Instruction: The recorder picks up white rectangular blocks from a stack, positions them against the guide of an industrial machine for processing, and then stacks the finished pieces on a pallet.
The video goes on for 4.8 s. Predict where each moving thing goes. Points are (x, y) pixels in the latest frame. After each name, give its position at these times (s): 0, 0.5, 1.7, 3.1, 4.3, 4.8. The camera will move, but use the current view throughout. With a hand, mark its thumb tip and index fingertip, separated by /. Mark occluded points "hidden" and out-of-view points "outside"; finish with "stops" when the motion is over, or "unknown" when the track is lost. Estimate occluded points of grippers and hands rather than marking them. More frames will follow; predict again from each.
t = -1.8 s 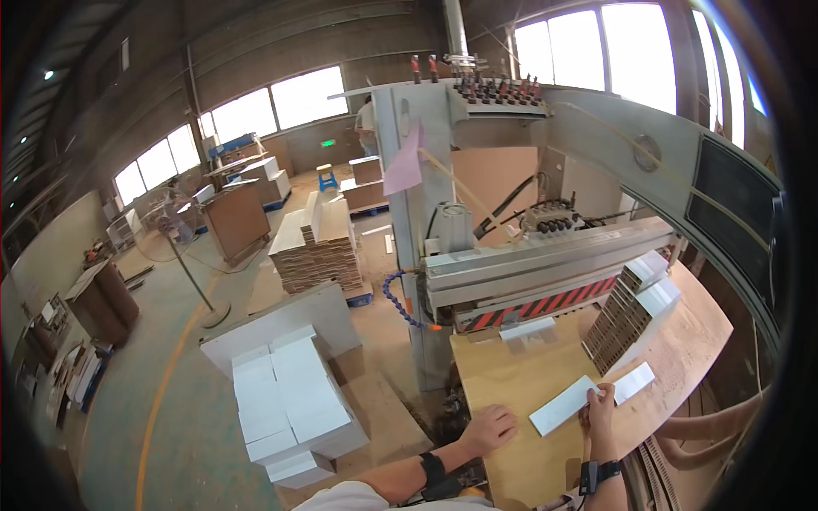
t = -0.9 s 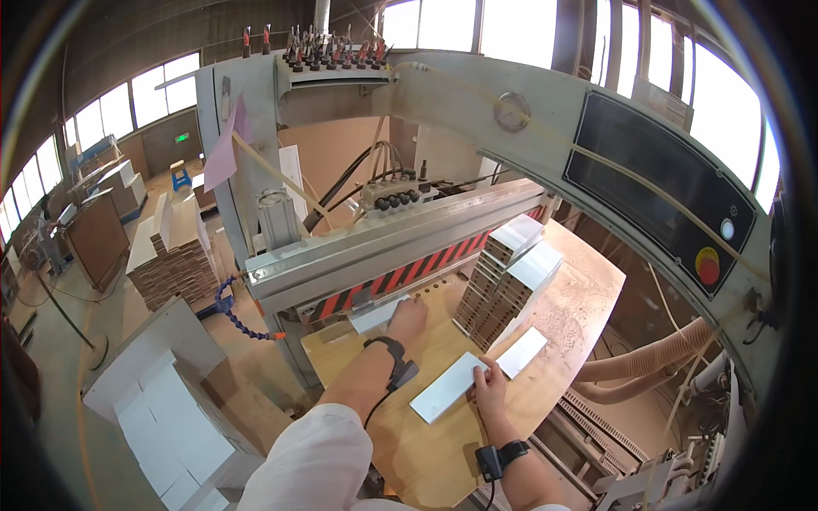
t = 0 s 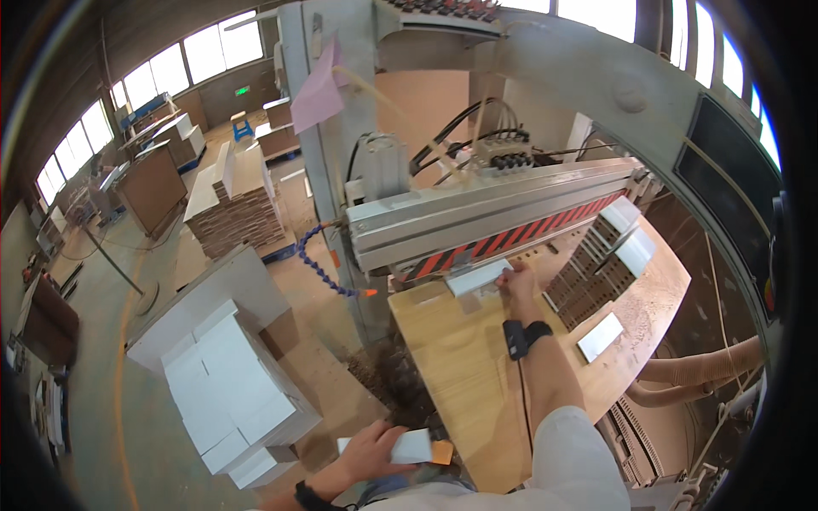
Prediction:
white rectangular block: (385, 447) (292, 494) (251, 467) stops
white rectangular block: (599, 337) (599, 337) (599, 337) (558, 375) (538, 385) (537, 384)
left hand: (410, 467)/(403, 434) (318, 501)/(295, 480) (358, 426)/(346, 419) (493, 412)/(491, 395) stops
right hand: (504, 267)/(510, 264) (527, 264)/(533, 258) (525, 305)/(523, 312) (560, 370)/(571, 327) (555, 352)/(555, 351) (555, 352)/(555, 351)

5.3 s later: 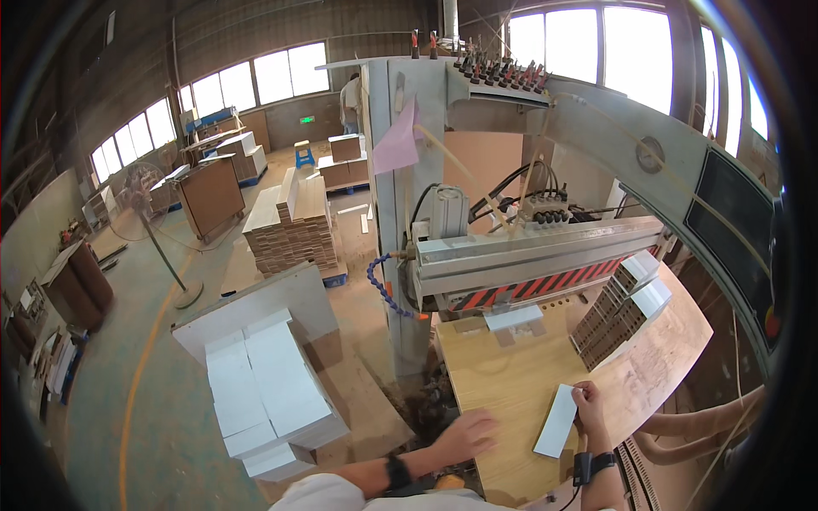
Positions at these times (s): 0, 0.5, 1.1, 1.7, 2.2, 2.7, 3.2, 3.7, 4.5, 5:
white rectangular block: (556, 420) (561, 422) (569, 421) (574, 422) (585, 415) (600, 410) (604, 394) (601, 397) (574, 419) (553, 420)
left hand: (488, 444)/(490, 427) outside outside outside (335, 497)/(324, 496) (338, 483)/(334, 477) (334, 481)/(331, 472) (331, 487)/(331, 480) outside outside
right hand: (575, 390)/(575, 389) (579, 390)/(577, 390) (584, 386)/(582, 389) (589, 388)/(585, 390) (591, 382)/(588, 387) (597, 373)/(595, 377) (602, 368)/(600, 372) (598, 368)/(596, 374) (588, 383)/(587, 392) (571, 387)/(570, 391)

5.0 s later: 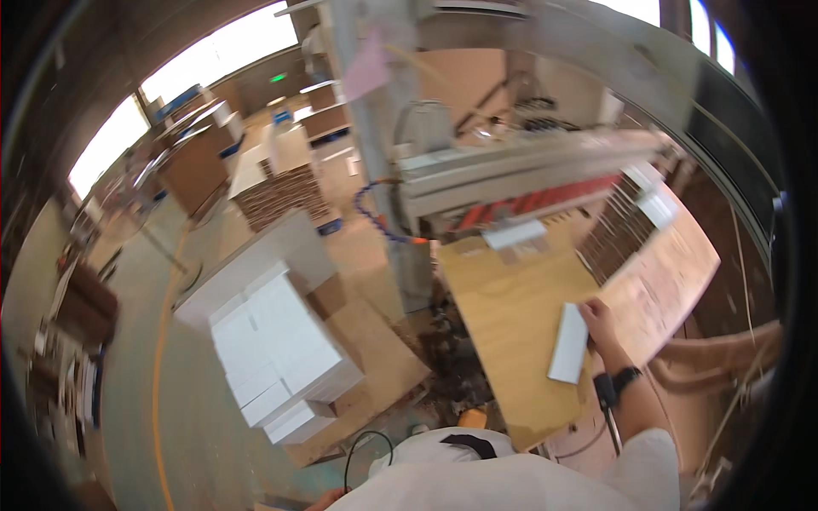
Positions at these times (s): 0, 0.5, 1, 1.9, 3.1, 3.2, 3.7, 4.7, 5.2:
white rectangular block: (514, 234) (514, 234) (514, 234) (514, 234) (522, 243) (530, 244) (450, 373) (296, 442) (279, 420)
white rectangular block: (569, 342) (559, 342) (561, 341) (558, 344) (561, 320) (563, 321) (526, 242) (526, 236) (516, 236)
left hand: (365, 487)/(363, 487) (366, 451)/(359, 438) (523, 453)/(523, 446) (470, 466)/(482, 463) (552, 267)/(559, 253) (544, 275)/(550, 243) (471, 397)/(467, 360) (322, 456)/(307, 431) (313, 433)/(304, 412)
right hand: (583, 306)/(583, 310) (574, 308)/(574, 308) (578, 306)/(578, 307) (570, 310)/(571, 309) (590, 310)/(589, 302) (594, 309)/(591, 301) (553, 234)/(554, 232) (560, 222)/(559, 221) (569, 276)/(570, 276)

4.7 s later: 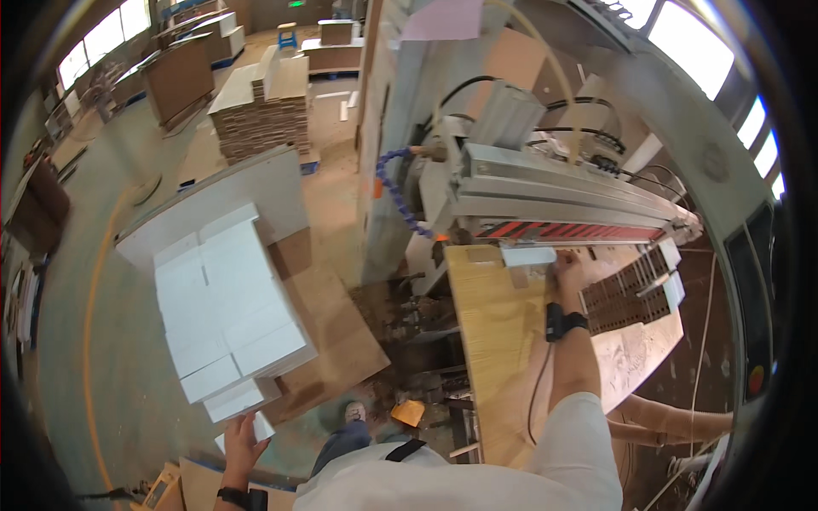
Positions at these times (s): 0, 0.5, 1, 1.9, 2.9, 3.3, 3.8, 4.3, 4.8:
white rectangular block: (244, 433) (231, 407) (236, 409) (249, 416) stops
white rectangular block: (529, 255) (530, 258) (530, 258) (530, 258) (530, 258) (530, 258) (522, 257) (488, 352) (294, 455)
white rectangular block: (674, 290) (674, 290) (674, 290) (659, 282) (548, 373) (543, 377) (545, 377) (547, 291) (524, 253)
left hand: (268, 445)/(253, 416) (259, 417)/(251, 393) (265, 399)/(253, 386) (509, 392)/(516, 373) (511, 375)/(517, 363) (548, 288)/(548, 283) (553, 281)/(553, 279) (500, 382)/(513, 348) (324, 469)/(306, 439)
right hand: (565, 253)/(564, 251) (564, 314)/(563, 313) (553, 315)/(549, 316) (672, 285)/(673, 286) (575, 359)/(576, 352) (569, 357)/(571, 351) (571, 360)/(575, 354) (572, 298)/(575, 295) (546, 253)/(550, 247)

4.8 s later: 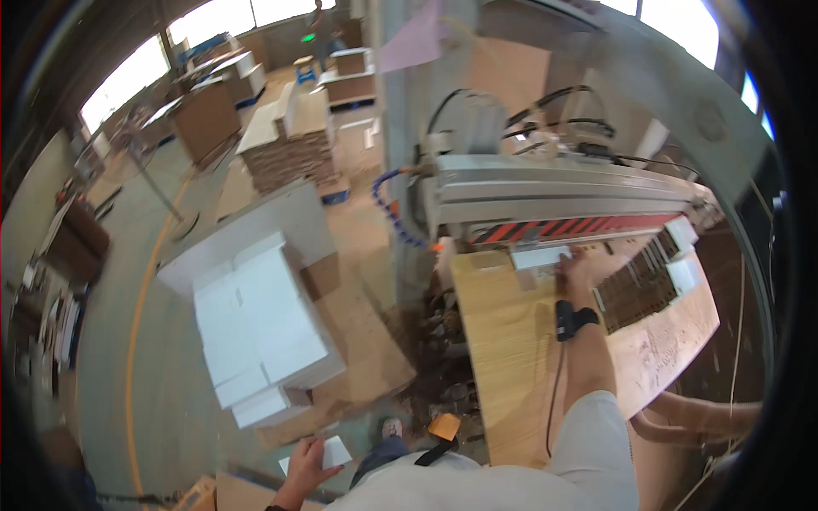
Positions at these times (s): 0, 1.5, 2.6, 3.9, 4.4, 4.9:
white rectangular block: (316, 457) (257, 406) stops
white rectangular block: (541, 257) (538, 259) (538, 259) (527, 259) (537, 270) (448, 397)
white rectangular block: (683, 275) (683, 275) (682, 274) (558, 383) (566, 379) (547, 267)
left hand: (342, 470)/(325, 442) (307, 487)/(305, 481) (466, 378)/(466, 366) (564, 279)/(564, 272) (553, 293)/(563, 266) (461, 421)/(469, 384)
right hand: (564, 254)/(567, 248) outside (691, 272)/(692, 274) (581, 376)/(586, 363) (589, 371)/(593, 359) (569, 268)/(575, 265)

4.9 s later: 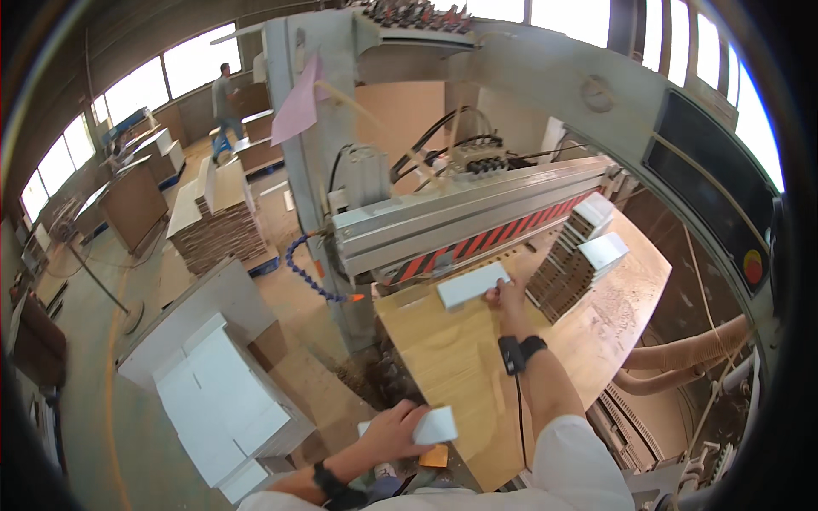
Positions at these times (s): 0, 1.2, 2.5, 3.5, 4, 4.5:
white rectangular block: (409, 428) (245, 484) (245, 477) stops
left hand: (430, 446)/(425, 411) outside/(274, 504) outside outside outside (355, 502)/(344, 488)
right hand: (496, 277)/(502, 273) (502, 265)/(504, 260) (513, 351)/(513, 359) (378, 439)/(370, 436) outside (331, 474)/(332, 478)

